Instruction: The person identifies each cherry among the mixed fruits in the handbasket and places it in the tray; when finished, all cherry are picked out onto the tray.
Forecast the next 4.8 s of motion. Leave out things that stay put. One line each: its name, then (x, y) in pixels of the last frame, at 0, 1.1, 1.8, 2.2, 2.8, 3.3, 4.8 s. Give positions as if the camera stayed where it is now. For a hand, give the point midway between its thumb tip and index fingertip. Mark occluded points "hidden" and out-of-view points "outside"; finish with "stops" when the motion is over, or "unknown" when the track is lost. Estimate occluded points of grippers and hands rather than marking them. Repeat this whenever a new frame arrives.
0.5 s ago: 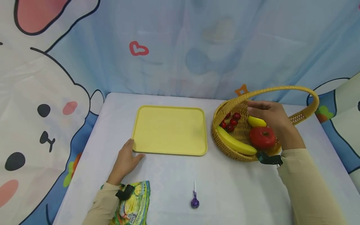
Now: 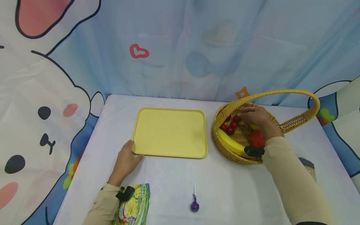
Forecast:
red cherry: (237, 119) (233, 118) (234, 117) (247, 128) (200, 149) (163, 135) (152, 130)
right hand: (246, 111) (242, 115) (242, 117) (251, 128) (206, 150) (170, 135) (176, 139)

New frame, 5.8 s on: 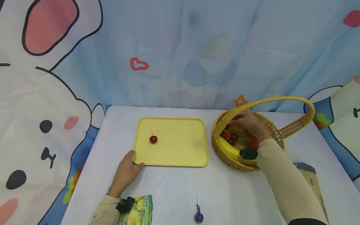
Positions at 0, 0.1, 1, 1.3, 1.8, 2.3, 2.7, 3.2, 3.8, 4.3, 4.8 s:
red cherry: hidden hidden (236, 118) (246, 116) (238, 135) (197, 141) (174, 138) (167, 137) stops
right hand: (236, 120) (235, 122) (243, 117) (252, 115) (244, 134) (206, 140) (183, 136) (177, 136) (181, 139) (230, 157) (239, 120)

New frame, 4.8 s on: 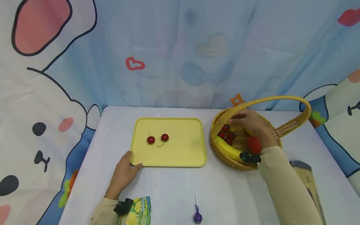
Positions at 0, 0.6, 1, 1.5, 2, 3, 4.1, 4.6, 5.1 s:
red cherry: (226, 128) (225, 129) (225, 129) (233, 119) (239, 127) (187, 141) (178, 138) stops
right hand: (237, 120) (232, 128) (231, 128) (239, 119) (248, 127) (196, 141) (187, 136) (205, 159) (234, 136)

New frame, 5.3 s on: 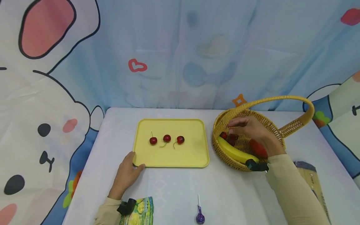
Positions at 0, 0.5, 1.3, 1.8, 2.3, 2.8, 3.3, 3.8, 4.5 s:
red cherry: (223, 135) (224, 135) (228, 127) (234, 138) (183, 151) (154, 154) stops
right hand: (236, 128) (231, 133) (236, 127) (242, 136) (194, 150) (164, 151) (164, 152) (181, 168) (242, 127)

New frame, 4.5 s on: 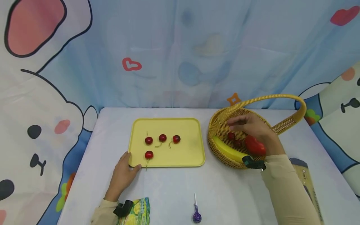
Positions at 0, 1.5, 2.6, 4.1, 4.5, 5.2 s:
red cherry: (231, 136) (230, 131) (186, 153) (163, 153) stops
right hand: (237, 126) (236, 131) (194, 155) (181, 162) (225, 163) (243, 140)

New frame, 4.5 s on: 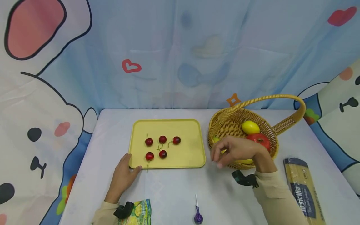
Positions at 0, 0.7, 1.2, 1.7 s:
red cherry: (238, 144) (238, 144) (235, 143) (232, 137)
right hand: (225, 163) (243, 140) (240, 144) (237, 139)

